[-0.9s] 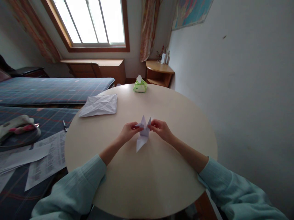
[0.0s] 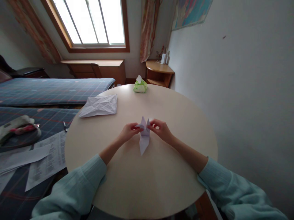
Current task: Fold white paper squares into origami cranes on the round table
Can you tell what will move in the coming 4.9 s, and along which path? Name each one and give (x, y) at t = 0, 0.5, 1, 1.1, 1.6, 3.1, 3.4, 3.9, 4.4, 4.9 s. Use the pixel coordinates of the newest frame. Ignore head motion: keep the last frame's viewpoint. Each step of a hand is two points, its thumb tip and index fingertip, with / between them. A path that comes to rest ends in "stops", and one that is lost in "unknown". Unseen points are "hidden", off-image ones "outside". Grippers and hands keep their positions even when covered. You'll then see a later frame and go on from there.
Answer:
left hand: (144, 129)/(141, 130) (143, 129)/(140, 130) (140, 127)/(139, 128) (141, 127)/(139, 128) (144, 130)/(143, 128) (138, 128)/(138, 128) (138, 128)/(138, 128) (141, 128)/(141, 128) (142, 128)/(141, 129) (132, 117)/(135, 124)

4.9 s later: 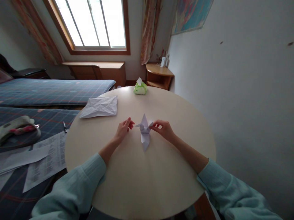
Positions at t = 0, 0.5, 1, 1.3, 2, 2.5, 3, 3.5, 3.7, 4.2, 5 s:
white origami crane: (145, 131) (180, 104) (178, 104) stops
creased white paper square: (101, 106) (101, 106) (101, 106) (101, 106) (101, 106) (101, 106) (118, 102) (139, 124) (139, 119) (138, 120) (142, 134)
left hand: (132, 118)/(135, 125) (132, 119)/(135, 126) (132, 119)/(135, 126) (132, 119)/(135, 126) (115, 119)/(110, 109) (100, 114)/(100, 114) (112, 119)/(116, 119) (123, 127)/(127, 129) (118, 116)/(117, 108) (129, 122)/(129, 124) unknown
right hand: (149, 127)/(151, 129) (186, 103)/(186, 105) (184, 104)/(183, 104) (183, 102)/(190, 98) (150, 128)/(147, 121) (150, 128)/(147, 121) (157, 115)/(153, 115) (154, 122)/(154, 113) (155, 120)/(156, 113) (156, 119)/(155, 117) (157, 121)/(155, 126)

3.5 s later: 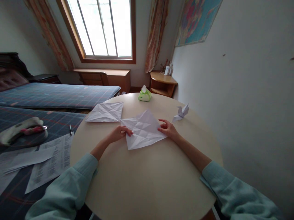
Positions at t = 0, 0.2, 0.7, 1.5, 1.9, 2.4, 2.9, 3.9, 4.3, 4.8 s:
creased white paper square: (143, 130) (143, 125) (142, 127) (146, 141) (147, 144) (145, 151) (148, 143) (149, 142) (145, 149) (144, 147)
left hand: (127, 133)/(131, 135) (123, 122)/(122, 114) (133, 128)/(133, 130) unknown
right hand: (158, 129)/(158, 121) (159, 127)/(160, 120) (160, 126)/(159, 124) (161, 128)/(159, 133) (158, 135)/(157, 131) (155, 138)/(156, 134) (157, 134)/(158, 132) (164, 121)/(155, 127) (157, 135)/(154, 130) (154, 139)/(155, 133)

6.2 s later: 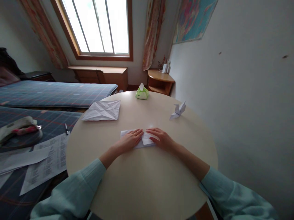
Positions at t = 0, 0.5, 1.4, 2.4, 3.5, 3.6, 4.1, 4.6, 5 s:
creased white paper square: (142, 139) (140, 136) (149, 145) (151, 137) (143, 138) (142, 141) (144, 144) (145, 143) (143, 133)
left hand: (140, 139)/(144, 133) (140, 137)/(141, 129) (137, 140)/(144, 136) (140, 134)/(142, 135) (139, 132)/(141, 131) (138, 133)/(141, 131) (141, 136)/(141, 132) (144, 139)/(147, 136) (138, 134)/(139, 127)
right hand: (149, 138)/(145, 132) (156, 137)/(151, 137) (154, 137)/(148, 133) (161, 130)/(150, 130) (156, 132)/(154, 131) (158, 132)/(154, 131) (155, 137)/(153, 133) (149, 146)/(143, 136) (150, 145)/(145, 138)

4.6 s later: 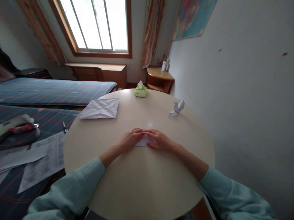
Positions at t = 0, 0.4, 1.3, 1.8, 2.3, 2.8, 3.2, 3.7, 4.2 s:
creased white paper square: (143, 141) (141, 131) (146, 139) (147, 137) (146, 139) (146, 137) (146, 137) (135, 127) (146, 128)
left hand: (142, 137)/(146, 134) (137, 132)/(138, 125) (147, 149)/(147, 130) (143, 144)/(149, 136) (144, 147)/(147, 139) unknown
right hand: (148, 144)/(142, 134) (149, 143)/(144, 136) (151, 138)/(148, 130) (152, 138)/(147, 135) (152, 138)/(147, 135) (152, 138)/(147, 134) (151, 137)/(147, 133) (153, 127)/(149, 122) (144, 135)/(142, 129)

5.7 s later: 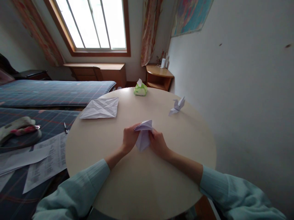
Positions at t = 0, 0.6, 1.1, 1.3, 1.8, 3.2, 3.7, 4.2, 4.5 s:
creased white paper square: (144, 134) (145, 135) (145, 134) (145, 134) (146, 133) (147, 134) (143, 143) (144, 141) (146, 143)
left hand: (141, 128)/(144, 128) (140, 128)/(145, 126) (139, 130)/(143, 121) (139, 130)/(145, 122) (140, 128)/(143, 125) (141, 138)/(145, 126) (139, 128)/(138, 129) (139, 127)/(138, 130) (141, 127)/(141, 128)
right hand: (149, 132)/(144, 130) (149, 130)/(145, 124) (150, 130)/(145, 123) (151, 131)/(146, 123) (154, 133)/(148, 125) (155, 133)/(148, 126) (150, 137)/(142, 133) stops

